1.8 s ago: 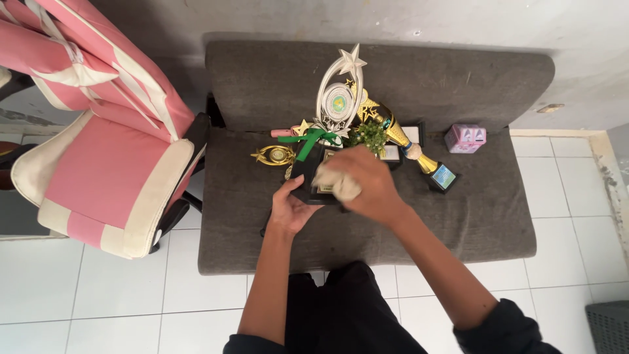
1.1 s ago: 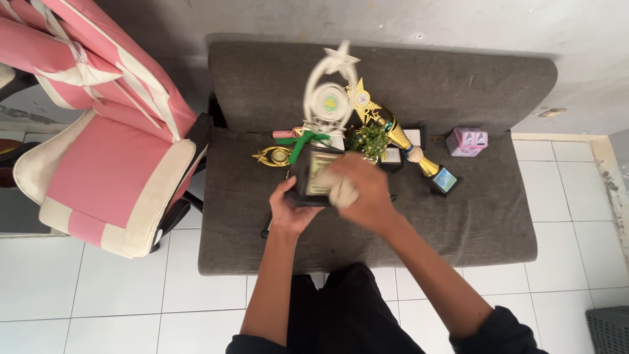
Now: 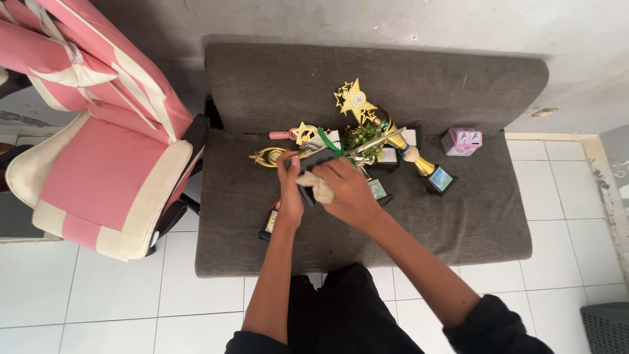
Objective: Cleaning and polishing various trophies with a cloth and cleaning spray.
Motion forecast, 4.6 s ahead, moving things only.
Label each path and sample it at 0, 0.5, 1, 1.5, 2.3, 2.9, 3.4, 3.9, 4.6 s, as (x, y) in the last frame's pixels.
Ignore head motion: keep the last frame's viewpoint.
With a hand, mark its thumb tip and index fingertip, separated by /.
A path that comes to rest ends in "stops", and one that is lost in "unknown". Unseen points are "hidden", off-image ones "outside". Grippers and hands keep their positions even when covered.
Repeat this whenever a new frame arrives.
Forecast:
silver star trophy with black base and green ribbon: (337, 160) (332, 154) (336, 154) (321, 151) (331, 173) (344, 165) (325, 171) (327, 174) (328, 178)
beige cleaning cloth: (317, 187) (313, 201) (311, 182) (321, 198) (307, 220) (306, 196) (332, 171) (335, 171) (344, 185)
left hand: (294, 159)/(297, 152) (277, 166)/(288, 157) (292, 166)/(298, 156) (273, 163)/(276, 155) (282, 165)/(293, 158) (296, 171)/(301, 161) (295, 165)/(294, 155) (297, 166)/(296, 154) (313, 176)/(291, 146)
right hand: (324, 194)/(315, 173) (319, 202)/(312, 183) (315, 180)/(311, 167) (326, 202)/(317, 183) (312, 217)/(302, 202) (317, 198)/(309, 177) (341, 175)/(335, 152) (338, 179)/(331, 158) (348, 198)/(337, 182)

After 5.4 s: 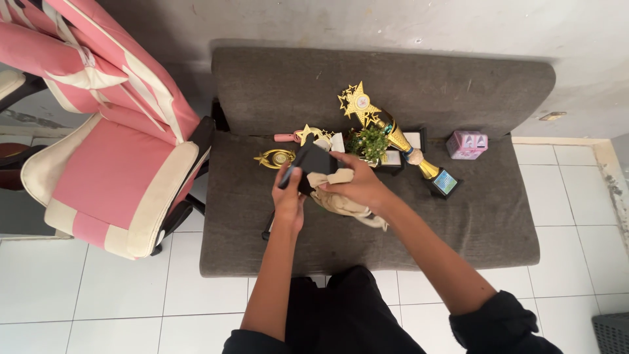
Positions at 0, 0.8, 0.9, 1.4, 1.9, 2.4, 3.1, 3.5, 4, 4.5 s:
silver star trophy with black base and green ribbon: (320, 185) (320, 207) (320, 206) (321, 208) (320, 211) (318, 211) (312, 205) (318, 217) stops
beige cleaning cloth: (332, 180) (312, 183) (316, 178) (314, 176) (318, 182) (323, 181) (347, 174) (308, 188) stops
left hand: (297, 169)/(290, 162) (283, 162)/(294, 159) (279, 159)/(293, 156) (290, 164)/(295, 161) (311, 171)/(301, 157) (290, 170)/(293, 159) (275, 162)/(308, 156) (290, 171)/(309, 172) (294, 173)/(297, 164) (298, 173)/(296, 163)
right hand: (323, 187)/(332, 153) (325, 189)/(309, 165) (320, 186)/(313, 163) (313, 176)/(305, 166) (312, 176)/(323, 152) (322, 171)/(321, 152) (359, 161)/(352, 151) (310, 184)/(314, 172) (305, 181)/(321, 158) (309, 181)/(312, 167)

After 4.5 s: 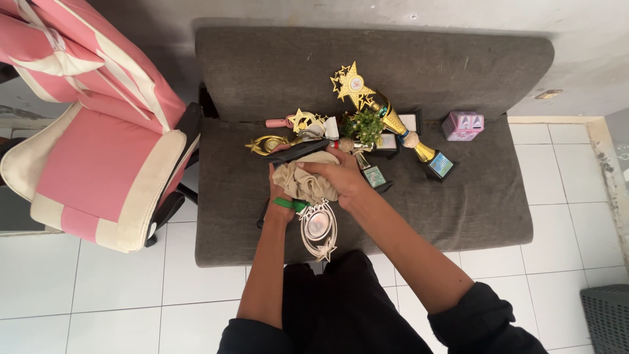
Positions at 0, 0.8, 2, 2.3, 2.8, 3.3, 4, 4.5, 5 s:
silver star trophy with black base and green ribbon: (313, 204) (298, 191) (310, 206) (314, 198) (310, 195) (316, 188) (310, 185) (303, 168) (298, 168)
beige cleaning cloth: (304, 179) (345, 154) (303, 173) (319, 161) (345, 165) (346, 157) (347, 157) (318, 168) (313, 167)
left hand: (290, 160)/(288, 149) (241, 155)/(284, 126) (286, 157)/(286, 153) (300, 153)/(287, 152) (282, 150)/(292, 147) (297, 151)/(294, 148) (276, 147)/(298, 146) (272, 145)/(269, 137) (266, 149)/(275, 143)
right hand: (301, 168)/(304, 153) (377, 136)/(351, 132) (310, 190)/(293, 146) (322, 176)/(319, 134) (344, 166)/(337, 154) (362, 155)/(344, 148) (354, 156)/(342, 140) (312, 202)/(298, 155) (309, 203)/(295, 157)

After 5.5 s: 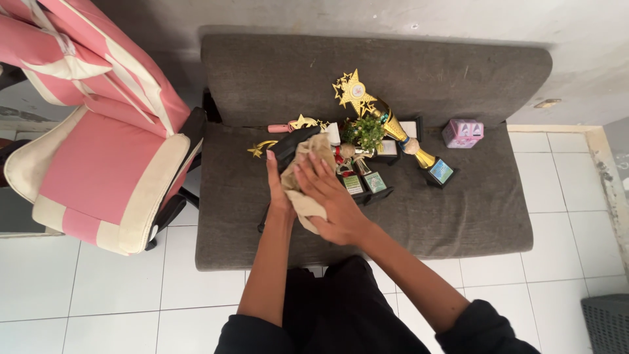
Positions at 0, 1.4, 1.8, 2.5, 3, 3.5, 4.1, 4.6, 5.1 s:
silver star trophy with black base and green ribbon: (298, 162) (316, 210) (312, 198) (306, 191) (292, 166) (289, 166) (307, 177) (325, 187) (323, 196)
beige cleaning cloth: (308, 179) (308, 182) (344, 169) (317, 179) (309, 182) (311, 172) (327, 162) (335, 158) (331, 155)
left hand: (266, 154)/(309, 149) (271, 159)/(297, 153) (261, 158)/(302, 152) (297, 153)/(278, 148) (307, 160)/(267, 151) (300, 158)/(265, 162) (307, 160)/(277, 156) (313, 158)/(288, 148) (276, 150)/(293, 144)
right hand: (310, 213)/(296, 165) (319, 206)/(300, 159) (361, 167)/(342, 153) (324, 185)/(321, 158) (300, 215)/(315, 151) (317, 194)/(314, 156) (323, 174)/(331, 140) (348, 142)/(343, 139) (326, 158)/(334, 138)

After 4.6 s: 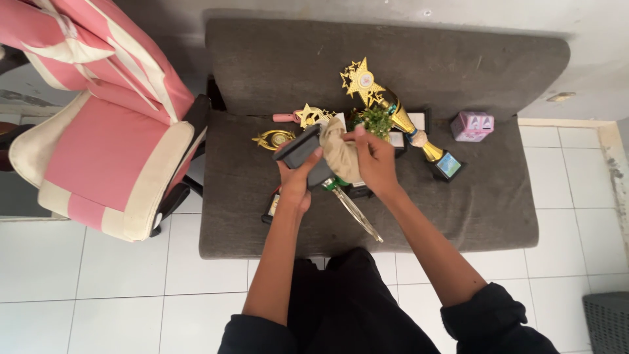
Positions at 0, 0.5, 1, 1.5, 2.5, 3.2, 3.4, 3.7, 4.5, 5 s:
silver star trophy with black base and green ribbon: (328, 182) (326, 192) (326, 195) (324, 194) (323, 160) (315, 165) (321, 178) (303, 171) (332, 154) (393, 134)
beige cleaning cloth: (340, 153) (337, 151) (332, 155) (337, 149) (361, 150) (369, 154) (341, 150) (304, 176) (348, 171) (417, 152)
left hand: (318, 153)/(292, 141) (280, 143)/(297, 137) (280, 143)/(295, 139) (290, 142)/(301, 142) (304, 151)/(301, 133) (309, 167)/(293, 137) (296, 185)/(303, 139) (277, 191)/(301, 143) (290, 157)/(319, 127) (367, 129)/(367, 109)
right hand: (354, 137)/(349, 134) (332, 153)/(340, 133) (327, 156)/(333, 137) (334, 153)/(340, 133) (335, 156)/(349, 135) (365, 145)/(374, 134) (331, 145)/(339, 130) (306, 184)/(295, 161) (362, 187)/(339, 166) (417, 164)/(411, 143)

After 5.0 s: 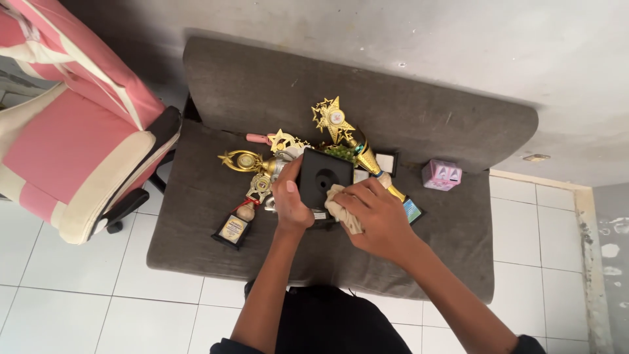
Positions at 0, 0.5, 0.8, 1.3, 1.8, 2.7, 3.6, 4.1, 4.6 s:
silver star trophy with black base and green ribbon: (323, 185) (342, 198) (343, 203) (345, 207) (329, 200) (337, 219) (317, 221) (322, 220) (305, 193)
beige cleaning cloth: (343, 208) (354, 182) (353, 178) (369, 184) (342, 222) (356, 215) (329, 205) (337, 203) (358, 197)
left hand: (291, 178)/(306, 153) (326, 190)/(332, 160) (316, 199)/(319, 167) (327, 196)/(324, 164) (304, 197)/(313, 163) (322, 203)/(336, 174) (293, 194)/(325, 186) (298, 182)/(324, 176) (225, 176)/(247, 157)
right hand: (343, 220)/(335, 199) (352, 198)/(352, 169) (359, 193)/(352, 173) (371, 195)/(365, 177) (350, 235)/(342, 222) (356, 228)/(351, 214) (332, 209)/(332, 193) (334, 207)/(331, 190) (354, 197)/(357, 185)

